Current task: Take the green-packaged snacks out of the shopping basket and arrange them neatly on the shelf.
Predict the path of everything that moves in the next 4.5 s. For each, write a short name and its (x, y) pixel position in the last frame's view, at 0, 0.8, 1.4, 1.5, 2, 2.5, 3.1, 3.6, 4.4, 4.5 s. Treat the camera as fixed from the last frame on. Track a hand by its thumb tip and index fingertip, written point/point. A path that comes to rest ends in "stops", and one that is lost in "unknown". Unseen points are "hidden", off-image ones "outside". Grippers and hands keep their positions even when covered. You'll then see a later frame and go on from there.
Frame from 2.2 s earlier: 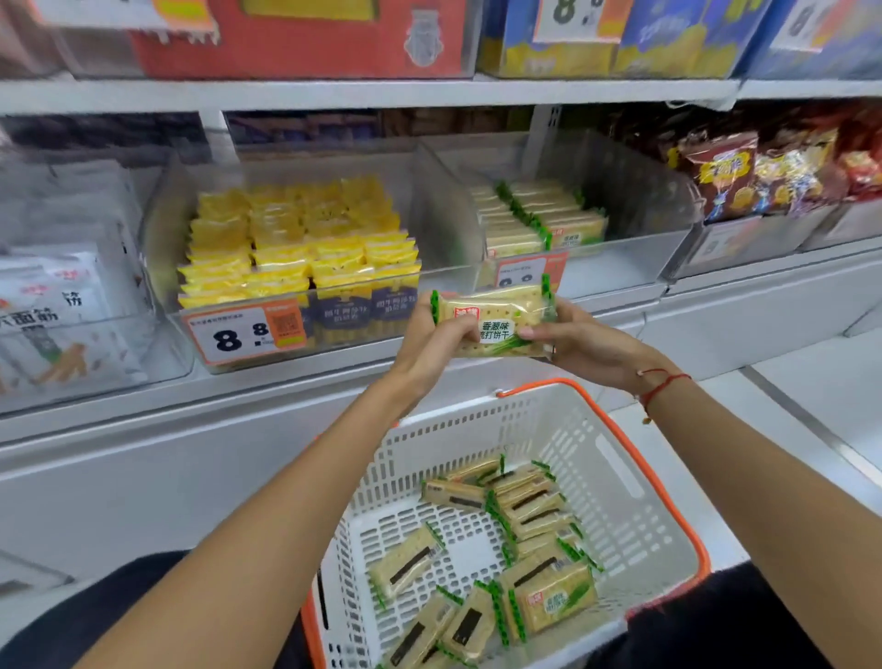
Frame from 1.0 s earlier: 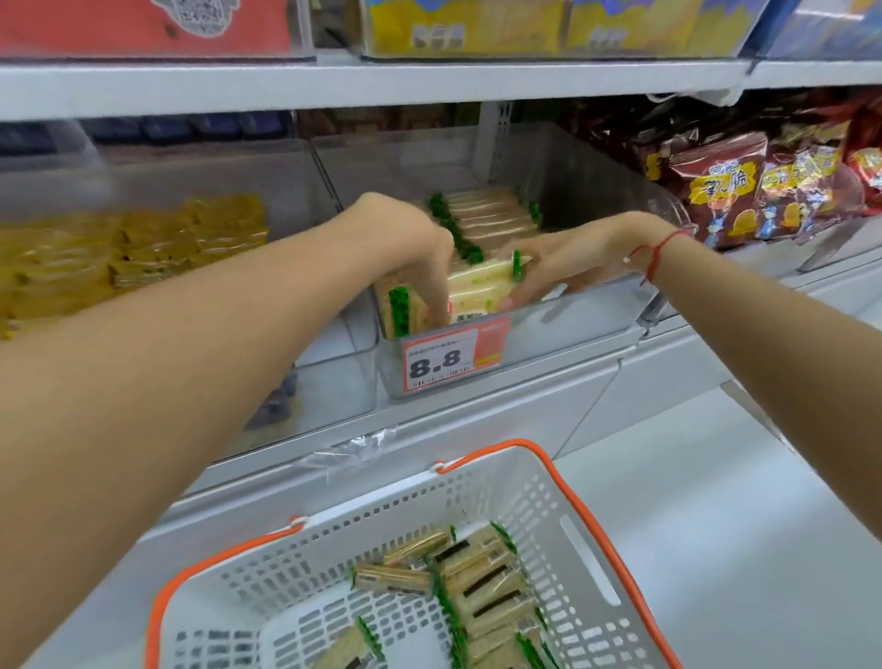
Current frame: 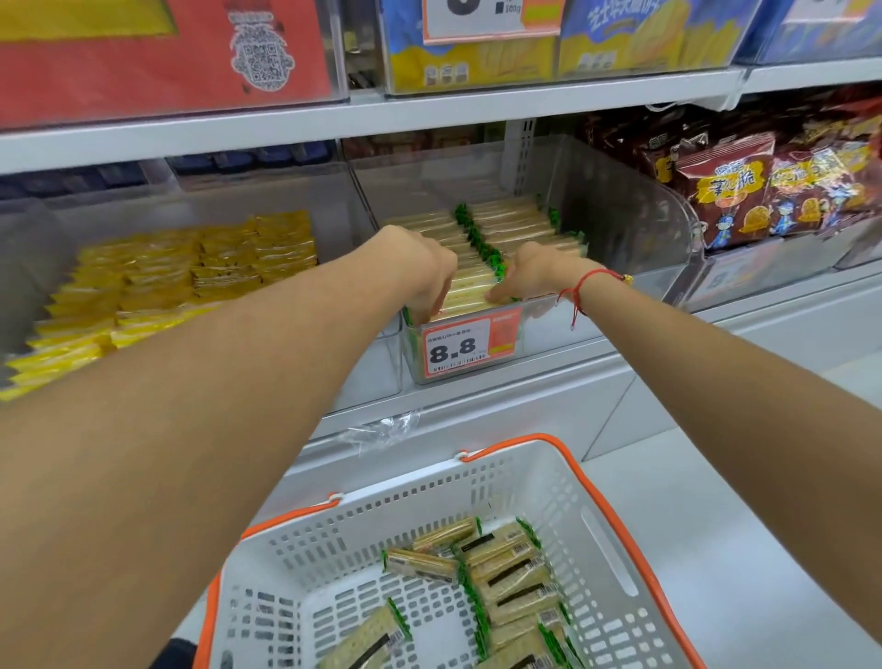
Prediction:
green-edged cracker pack: (422, 564) (422, 564) (422, 564) (422, 564) (437, 585) (413, 544) (397, 536) (395, 542) stops
green-edged cracker pack: (492, 539) (492, 539) (492, 539) (492, 539) (474, 572) (501, 535) (489, 499) (493, 494) (497, 500) (496, 501)
left hand: (427, 316)/(433, 302) (430, 515)/(436, 516) (393, 572)/(417, 533) (393, 572)/(417, 540) (414, 580)/(429, 565) (391, 569)/(396, 532) (382, 553)/(397, 537) (382, 582)/(388, 535) (360, 530)/(380, 518) (362, 534)/(383, 526)
right hand: (483, 296)/(513, 287) (512, 522)/(514, 530) (512, 570)/(497, 526) (508, 572)/(495, 525) (497, 576)/(488, 563) (506, 557)/(515, 559) (494, 508)/(494, 506) (504, 503)/(502, 498) (514, 503)/(515, 501) (513, 507)/(517, 502)

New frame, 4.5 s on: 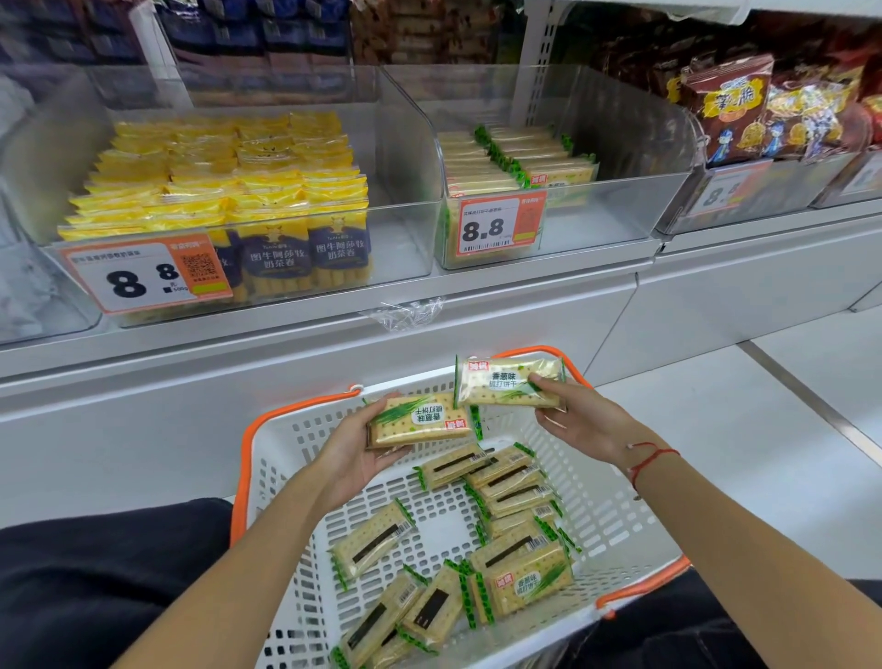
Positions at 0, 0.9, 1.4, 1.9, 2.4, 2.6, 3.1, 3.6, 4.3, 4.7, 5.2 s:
green-edged cracker pack: (422, 419) (423, 479) (452, 430) (380, 460) (373, 455) (373, 465) (413, 406) (494, 327) (622, 101) (596, 154) (575, 172)
green-edged cracker pack: (510, 381) (457, 470) (461, 418) (379, 449) (371, 445) (371, 454) (413, 401) (495, 321) (623, 104) (597, 160) (575, 180)
green-edged cracker pack: (372, 541) (372, 541) (372, 541) (372, 541) (372, 541) (407, 546) (497, 419) (505, 321) (619, 118) (594, 173) (571, 195)
left hand: (389, 403)/(407, 400) (432, 416)/(449, 452) (444, 416)/(435, 413) (366, 436)/(350, 420) (357, 451)/(337, 437) (353, 450)/(344, 438) (388, 391)/(385, 381) (487, 309)/(458, 298) (615, 102)/(559, 59) (598, 175)/(554, 157) (560, 198)/(559, 169)
right hand: (528, 378)/(530, 377) (452, 436)/(461, 424) (484, 398)/(489, 399) (426, 499)/(429, 487) (400, 547)/(382, 515) (417, 528)/(438, 530) (516, 396)/(503, 403) (520, 284)/(522, 292) (640, 132)/(634, 79) (611, 184)/(602, 147) (588, 203)/(583, 172)

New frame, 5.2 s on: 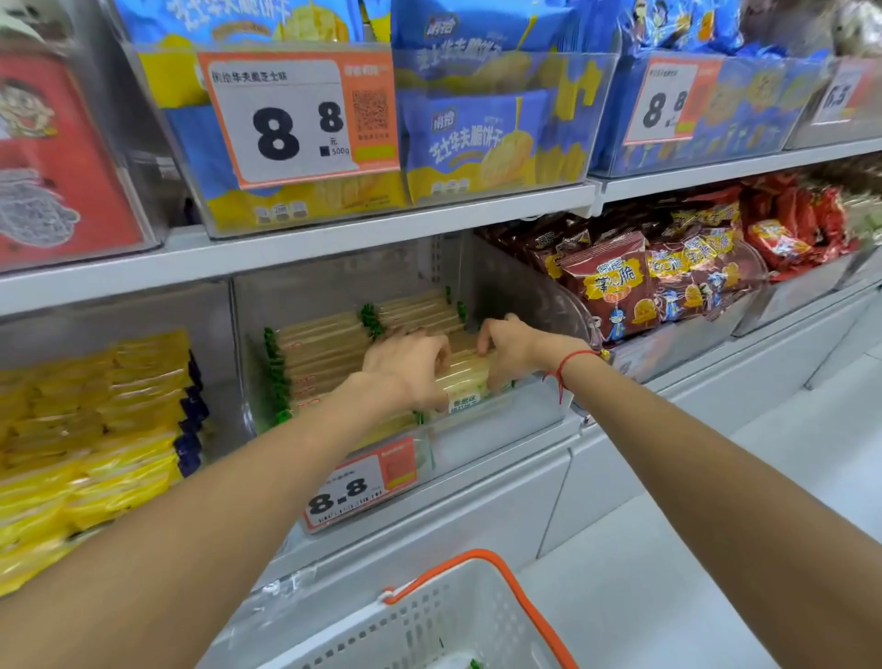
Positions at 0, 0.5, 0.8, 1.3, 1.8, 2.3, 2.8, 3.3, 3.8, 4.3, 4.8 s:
green-edged cracker pack: outside outside outside outside outside outside outside outside outside outside (336, 651)
left hand: (449, 401)/(446, 363) (449, 399)/(447, 378) (431, 369)/(435, 355) (403, 603)/(407, 608) outside outside outside outside outside outside/(270, 660) (256, 611)/(305, 621)
right hand: (488, 392)/(478, 353) (491, 375)/(480, 354) (500, 358)/(478, 346) (506, 637)/(491, 644) outside outside outside outside outside outside/(310, 662) (319, 622)/(349, 597)

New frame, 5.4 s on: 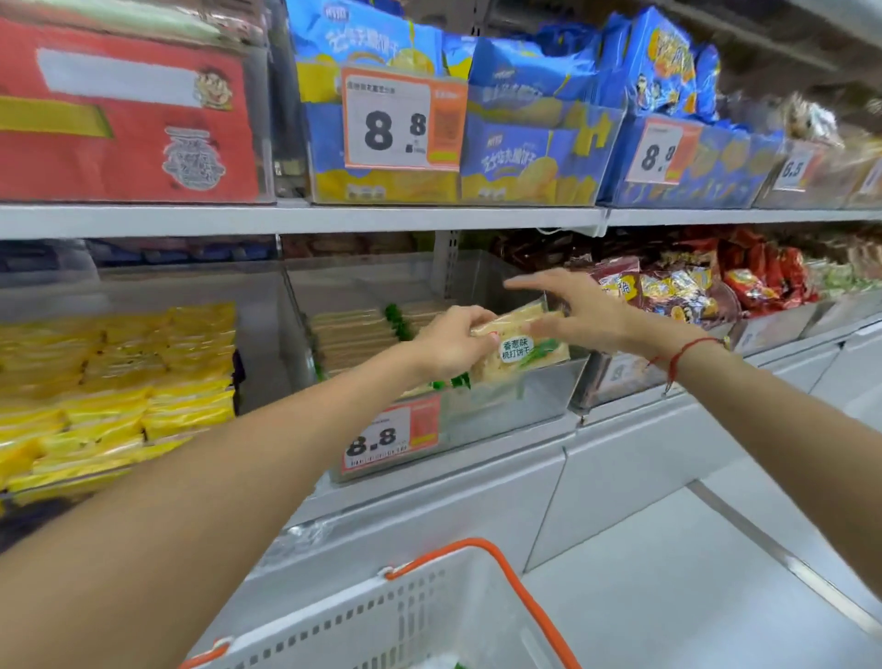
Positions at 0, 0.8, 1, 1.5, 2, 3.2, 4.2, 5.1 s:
green-edged cracker pack: (507, 345) (497, 385) (499, 388) (498, 391) (498, 391) hidden hidden hidden
green-edged cracker pack: (520, 348) (504, 399) stops
green-edged cracker pack: outside outside outside outside outside outside outside (433, 307)
green-edged cracker pack: hidden hidden hidden hidden outside outside outside (442, 339)
left hand: (501, 332)/(499, 315) (473, 358)/(489, 380) (475, 359)/(476, 397) (429, 460)/(456, 457) outside outside (330, 635)/(362, 638) (417, 335)/(429, 301)
right hand: (524, 328)/(504, 281) (518, 357)/(504, 376) (509, 359)/(513, 380) (498, 458)/(478, 461) outside outside (338, 657)/(331, 612) (457, 342)/(458, 299)

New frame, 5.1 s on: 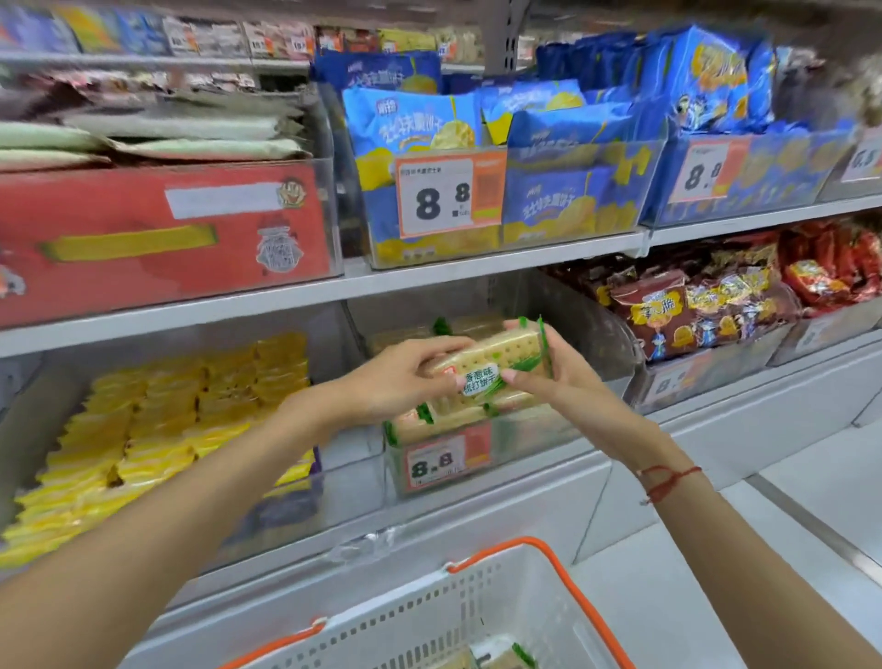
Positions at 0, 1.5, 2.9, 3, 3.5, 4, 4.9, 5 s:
green-edged cracker pack: (482, 367) (401, 324) (403, 332) stops
green-edged cracker pack: (489, 374) (402, 329) (404, 339) stops
left hand: (467, 375)/(476, 338) (379, 326)/(390, 319) (410, 504)/(423, 478) (407, 552)/(422, 523) outside outside (390, 668)/outside (376, 666)/outside
right hand: (503, 378)/(502, 335) (421, 331)/(415, 295) (480, 525)/(463, 532) (482, 584)/(463, 592) outside outside/(492, 650) outside outside

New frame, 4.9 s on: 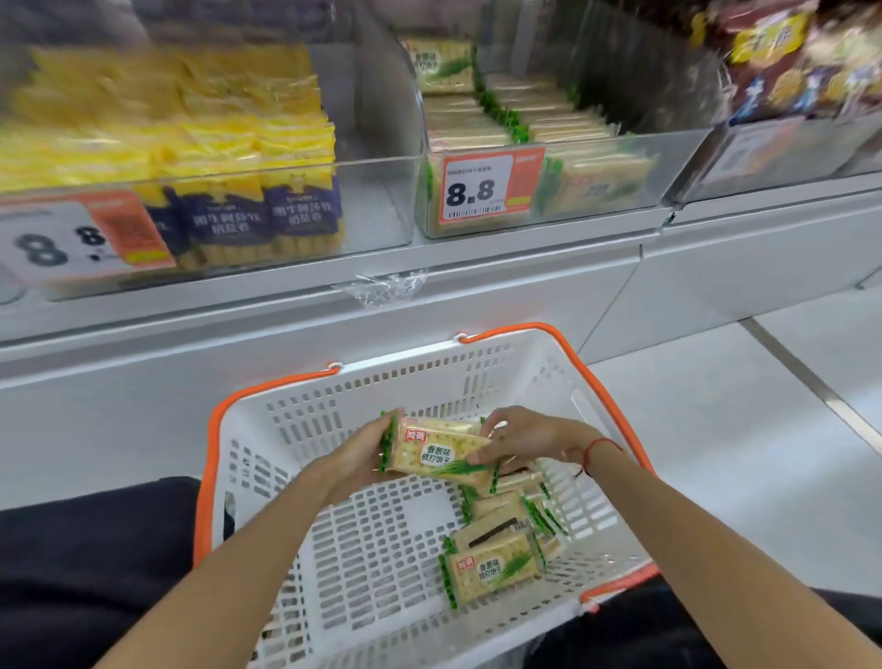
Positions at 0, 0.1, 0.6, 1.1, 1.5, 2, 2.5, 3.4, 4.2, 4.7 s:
green-edged cracker pack: (431, 447) (428, 445) (411, 434) (399, 419) (411, 393) (442, 237) outside (452, 66) stops
green-edged cracker pack: (444, 451) (440, 447) (414, 428) (402, 413) (413, 387) (444, 236) (530, 2) (451, 75) stops
green-edged cracker pack: (492, 461) (492, 461) (492, 461) (485, 479) (492, 399) (482, 240) (534, 36) (450, 84) stops
left hand: (402, 409)/(423, 434) (390, 405)/(421, 434) (400, 417)/(392, 421) (380, 399)/(358, 412) (406, 362)/(394, 364) (396, 203)/(402, 220) (508, 2)/outside (416, 72)/(395, 37) (423, 59)/(413, 36) (416, 65)/(427, 65)
right hand: (467, 460)/(474, 442) (464, 449)/(476, 431) (478, 431)/(485, 410) (509, 484)/(485, 464) (504, 397)/(494, 383) (511, 216)/(487, 233) (575, 11)/(536, 34) (473, 65)/(504, 23) (478, 88)/(476, 38) (488, 101)/(466, 65)

